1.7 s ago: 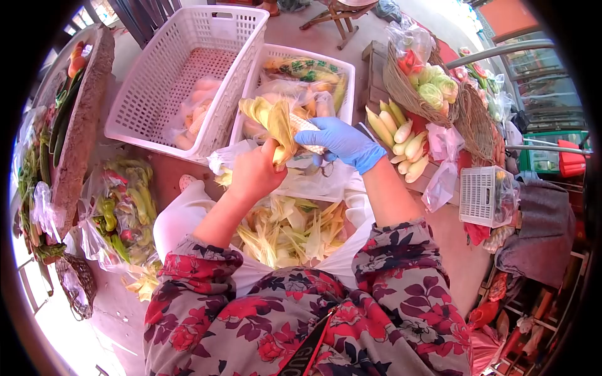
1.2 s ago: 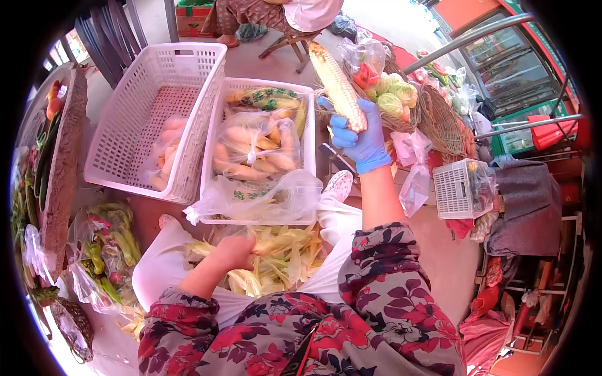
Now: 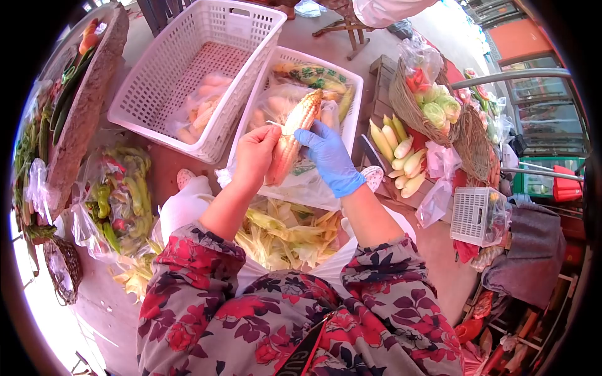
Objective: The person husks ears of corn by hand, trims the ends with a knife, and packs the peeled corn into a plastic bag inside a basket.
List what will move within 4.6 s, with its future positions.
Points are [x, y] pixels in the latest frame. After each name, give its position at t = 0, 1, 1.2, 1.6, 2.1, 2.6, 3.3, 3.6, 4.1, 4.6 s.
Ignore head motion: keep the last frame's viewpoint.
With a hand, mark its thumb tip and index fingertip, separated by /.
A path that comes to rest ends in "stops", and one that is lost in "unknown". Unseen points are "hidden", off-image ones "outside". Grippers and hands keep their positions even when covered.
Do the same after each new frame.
pale ear of corn: [293, 137] [335, 117] [329, 124] [308, 138] [286, 159] [295, 145] [257, 168] [193, 194] [176, 199] [180, 198]
long dark knife: [371, 152] [371, 152] [371, 152] [371, 152] [371, 152] [371, 152] [392, 121] [241, 119] [147, 135] [166, 175]
left hand: [275, 126]/[284, 133] [282, 231]/[290, 222] [295, 213]/[305, 198] [293, 151]/[275, 118] [300, 162]/[294, 152] [302, 145]/[297, 143] [267, 181]/[254, 170] [203, 198]/[194, 193] [185, 213]/[179, 211] [189, 216]/[181, 212]
right hand: [300, 131]/[293, 120] [330, 115]/[337, 102] [320, 123]/[329, 108] [299, 139]/[306, 124] [439, 131]/[428, 128] [386, 190]/[392, 186] [397, 161]/[399, 165] [292, 179]/[302, 176] [185, 211]/[200, 206] [197, 204]/[215, 199]

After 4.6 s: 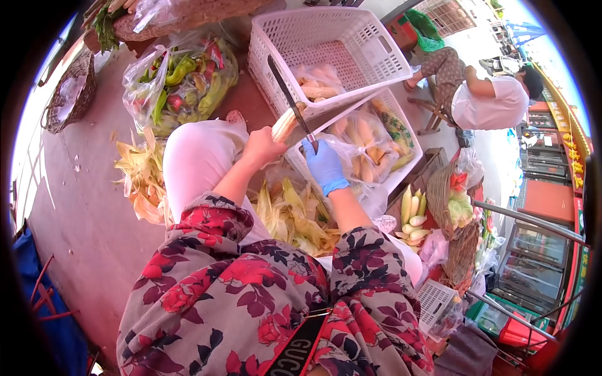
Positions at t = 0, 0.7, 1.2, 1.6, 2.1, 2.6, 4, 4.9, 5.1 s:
pale ear of corn: [284, 127] [297, 145] [323, 152] [349, 167] [377, 185] [382, 224] [405, 205] [417, 211] [420, 204]
long dark knife: [293, 102] [317, 97] [440, 219] [401, 231] [405, 221] [442, 263] hidden hidden hidden
left hand: [282, 145]/[270, 137] [302, 153]/[302, 152] [324, 162]/[324, 159] [349, 177]/[346, 173] [374, 198]/[368, 189] [370, 233]/[368, 216] [423, 215]/[424, 188] [412, 228]/[407, 226] [397, 219]/[390, 222]
right hand: [304, 142]/[313, 150] [340, 149]/[342, 157] [438, 235]/[437, 238] [396, 250]/[393, 254] [408, 229]/[408, 229] [393, 225]/[404, 215] [379, 232]/[384, 200] [427, 209]/[409, 190] [436, 205]/[421, 191]

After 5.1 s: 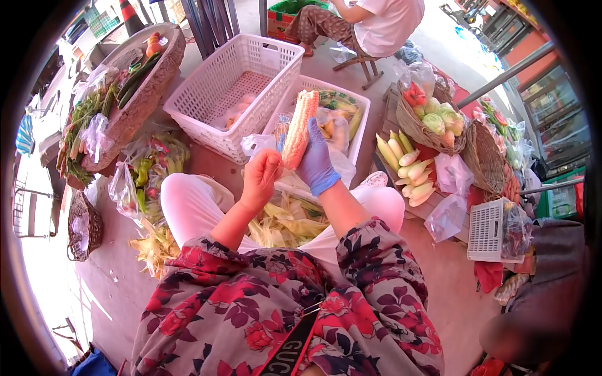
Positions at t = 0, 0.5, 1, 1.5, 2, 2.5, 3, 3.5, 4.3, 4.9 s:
pale ear of corn: [300, 130] [293, 142] [308, 130] [308, 128] [295, 134] [318, 130] [298, 154] [207, 107] [207, 113] [207, 117]
left hand: [276, 157]/[280, 165] [284, 132]/[282, 126] [283, 182]/[282, 187] [283, 196]/[279, 178] [270, 142]/[281, 145] [259, 169]/[258, 172] [285, 177]/[285, 170] [203, 108]/[194, 112] [222, 93]/[220, 93] [196, 112]/[198, 111]
right hand: [315, 118]/[292, 120] [305, 129]/[275, 134] [309, 116]/[298, 112] [314, 117]/[305, 111] [295, 134]/[289, 121] [327, 116]/[318, 112] [296, 139]/[289, 136] [316, 117]/[308, 116] [294, 140]/[291, 142] [295, 158]/[293, 161]

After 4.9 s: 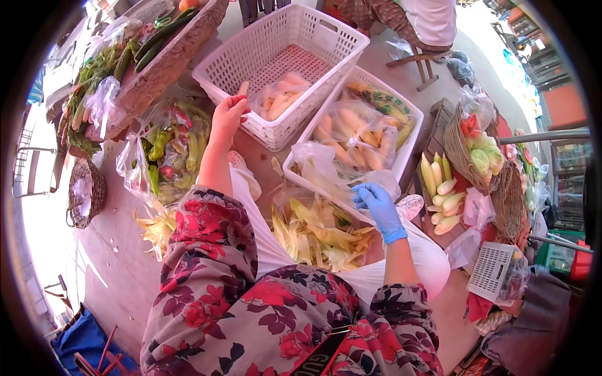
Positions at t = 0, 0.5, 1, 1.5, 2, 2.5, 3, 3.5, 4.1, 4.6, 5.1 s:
pale ear of corn: hidden hidden [349, 155] [329, 161] [337, 164] [349, 217] [330, 250] [341, 267] [374, 244] [356, 266] [351, 263]
clear plastic bag with green print: [339, 180] [345, 177] [354, 168] [352, 153] [338, 154] [356, 186] stops
left hand: [243, 98]/[244, 95] [323, 167]/[330, 144] [326, 143]/[336, 137] [322, 135]/[332, 123] [312, 125]/[313, 123] [312, 196]/[310, 183] [321, 219]/[332, 205] [335, 230]/[343, 223] [317, 224]/[319, 228] [363, 242]/[363, 227] [353, 233]/[352, 230]
right hand: [361, 190]/[356, 189] [362, 184]/[370, 168] [398, 138]/[394, 137] [322, 173]/[326, 169] [350, 179]/[354, 171] [353, 238]/[353, 223] [323, 266]/[340, 241] [334, 258]/[342, 244] [402, 216]/[396, 207] [373, 228]/[373, 220] [363, 237]/[364, 227]

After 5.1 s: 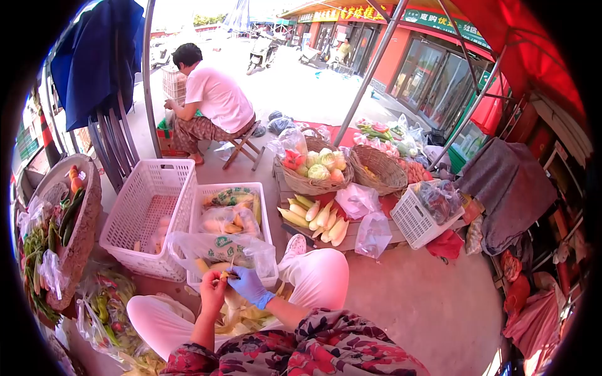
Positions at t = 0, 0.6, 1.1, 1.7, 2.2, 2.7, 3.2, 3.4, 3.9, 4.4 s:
pale ear of corn: [229, 291] [215, 290] [185, 278] [225, 270] [248, 259] [220, 258] [184, 261] [182, 255] [204, 266] [192, 284]
bunch of yellow corn husks: hidden hidden [211, 299] [220, 298] [225, 297] [222, 312] [224, 299] [213, 300] [237, 306] [230, 315]
left hand: [224, 277]/[223, 276] [200, 267]/[205, 269] [161, 257]/[162, 256] [193, 271]/[192, 276] [196, 299]/[194, 293] [233, 278]/[221, 263] [193, 265]/[194, 258] [195, 264]/[191, 254] [217, 271]/[206, 263] [193, 273]/[197, 274]
right hand: [229, 274]/[228, 269] [216, 287]/[211, 284] [235, 299]/[231, 298] [229, 251]/[222, 257] [256, 234]/[246, 246] [221, 264]/[223, 257] [229, 276]/[229, 273] [230, 264]/[234, 247] [216, 290]/[214, 276] [222, 308]/[221, 301]

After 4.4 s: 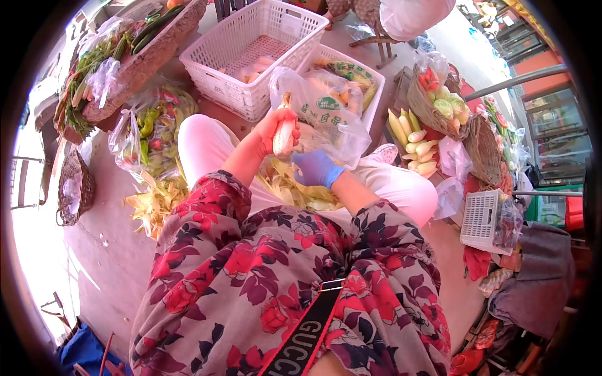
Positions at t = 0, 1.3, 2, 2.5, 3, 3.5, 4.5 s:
pale ear of corn: [284, 127] [284, 117] [305, 119] [289, 124] [319, 119] [282, 138] [255, 132]
long dark knife: [397, 146] [397, 146] [397, 146] [397, 146] [397, 146] [404, 149] [258, 91]
left hand: [293, 116]/[296, 119] [289, 108]/[297, 99] [317, 131]/[307, 111] [301, 130]/[296, 128] [328, 125]/[320, 126] [291, 139]/[285, 142] [266, 136]/[256, 139]
right hand: [296, 168]/[298, 161] [320, 136]/[318, 145] [300, 141]/[299, 133] [447, 138]/[441, 132] [402, 180]/[408, 180] [406, 167]/[409, 169] [282, 112]/[289, 115]

